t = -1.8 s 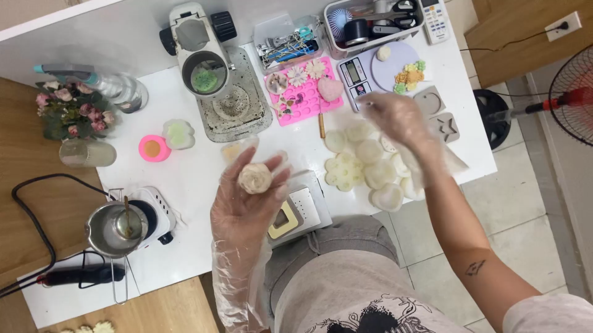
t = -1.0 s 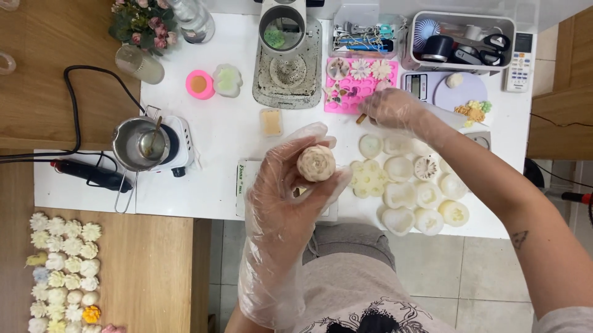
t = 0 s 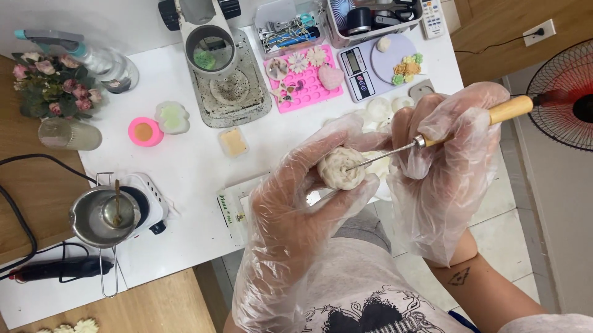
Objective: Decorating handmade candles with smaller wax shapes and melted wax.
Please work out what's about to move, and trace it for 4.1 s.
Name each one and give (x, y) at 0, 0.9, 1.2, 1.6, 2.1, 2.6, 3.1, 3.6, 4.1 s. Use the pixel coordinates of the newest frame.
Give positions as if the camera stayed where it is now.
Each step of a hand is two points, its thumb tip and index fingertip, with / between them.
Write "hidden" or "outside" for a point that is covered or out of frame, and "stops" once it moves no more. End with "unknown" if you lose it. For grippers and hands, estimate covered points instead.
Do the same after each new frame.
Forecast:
round white wax flower: (342, 168) (350, 172) (347, 169) (341, 167) (347, 171) (353, 176) (352, 180) (347, 181) (340, 173)
wooden-handled awl: (435, 138) (452, 147) (452, 146) (440, 145) (471, 142) (457, 152) (455, 159) (452, 174) (441, 184)
left hand: (369, 182)/(345, 128) (377, 186)/(350, 133) (372, 180)/(346, 127) (363, 176)/(340, 128) (365, 185)/(350, 130) (357, 192)/(348, 138) (358, 197)/(350, 141) (370, 193)/(350, 141) (366, 185)/(338, 139)
right hand: (479, 122)/(442, 137) (494, 122)/(467, 136) (482, 123)/(468, 130) (461, 129)/(464, 129) (515, 112)/(477, 173) (502, 140)/(472, 159) (499, 148)/(470, 158) (519, 169)/(455, 174) (430, 182)/(414, 192)

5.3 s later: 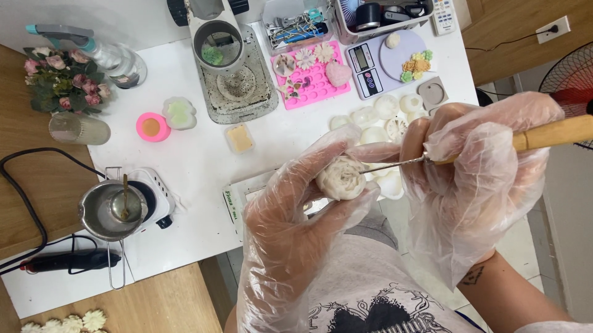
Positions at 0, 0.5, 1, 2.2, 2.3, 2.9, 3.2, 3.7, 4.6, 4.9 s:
round white wax flower: (341, 178) (341, 176) (341, 178) (356, 188) (357, 188) (336, 166) (340, 168) (337, 168) (336, 164) (340, 168)
wooden-handled awl: (449, 154) (435, 154) (440, 185) (469, 204) (469, 208) (465, 152) (439, 151) (429, 153) (450, 173) (453, 179)
left hand: (369, 196)/(342, 139) (362, 192)/(339, 136) (366, 194)/(343, 136) (372, 201)/(353, 150) (374, 203)/(360, 143) (367, 182)/(341, 126) (369, 184)/(344, 126) (366, 184)/(342, 131) (363, 179)/(337, 132) (364, 183)/(341, 137)
right hand: (484, 141)/(462, 149) (449, 135)/(448, 145) (438, 154)/(422, 152) (450, 206)/(458, 221) (489, 198)/(467, 228) (532, 138)/(464, 156) (479, 130)/(445, 158) (461, 132)/(441, 148) (483, 184)/(427, 176) (493, 190)/(449, 164)

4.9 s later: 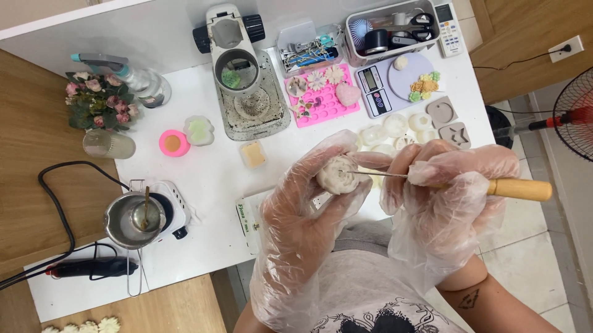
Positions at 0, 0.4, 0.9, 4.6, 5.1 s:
round white wax flower: (338, 175) (343, 184) (357, 196) outside outside
wooden-handled awl: (437, 180) (490, 161) (351, 118) hidden hidden
left hand: (362, 189)/(339, 146) (365, 196)/(342, 153) (363, 193)/(336, 159) outside outside
right hand: (469, 187)/(437, 168) (530, 147)/(458, 177) (352, 121)/(340, 114) unknown

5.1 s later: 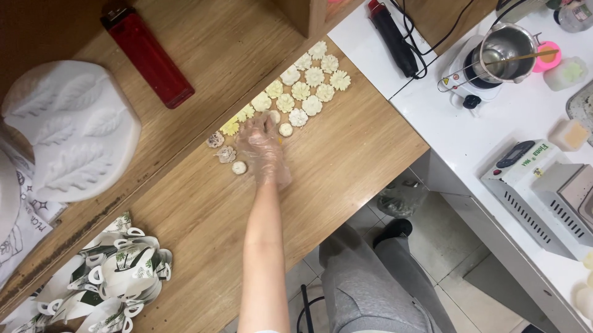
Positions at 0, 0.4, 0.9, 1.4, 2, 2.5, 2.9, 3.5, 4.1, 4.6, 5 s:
left hand: (269, 119)/(267, 114) (272, 125)/(266, 124) (409, 288)/(406, 278) (442, 299)/(446, 288) outside outside unknown

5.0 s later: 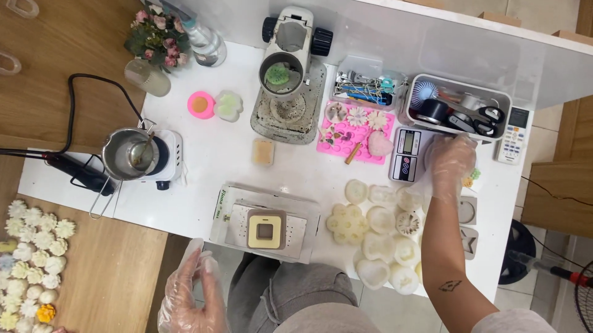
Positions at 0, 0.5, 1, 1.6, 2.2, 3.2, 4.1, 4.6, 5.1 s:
small white wax ball: (438, 152) (418, 150) (273, 234) (232, 227) hidden (408, 150) stops
gold stirring spoon: (145, 148) (145, 148) (145, 148) (145, 148) (145, 148) (145, 148) (128, 156) (129, 157) (118, 156)
left hand: (210, 267)/(200, 249) (272, 240)/(269, 221) (272, 225)/(291, 226) (229, 225)/(259, 226) (204, 216)/(216, 212) (99, 199)/(105, 195) (103, 199)/(137, 198) (99, 201)/(133, 199) (97, 202)/(130, 201)
right hand: (442, 137)/(460, 142) (407, 154)/(428, 143) (268, 250)/(273, 221) (240, 238)/(249, 214) (415, 162)/(428, 159) (157, 148)/(175, 133) (139, 140)/(150, 143) (144, 148)/(152, 149) (133, 147)/(141, 148)

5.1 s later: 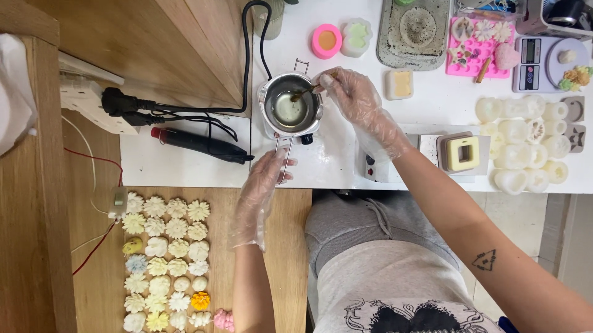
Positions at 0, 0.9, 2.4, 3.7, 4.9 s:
gold stirring spoon: (306, 92) (319, 99) (306, 94) (306, 111) (307, 113)
right hand: (325, 78)/(317, 83) (328, 89)/(327, 84) (323, 79)/(320, 82) (323, 91)/(317, 98) (322, 93)/(316, 98)

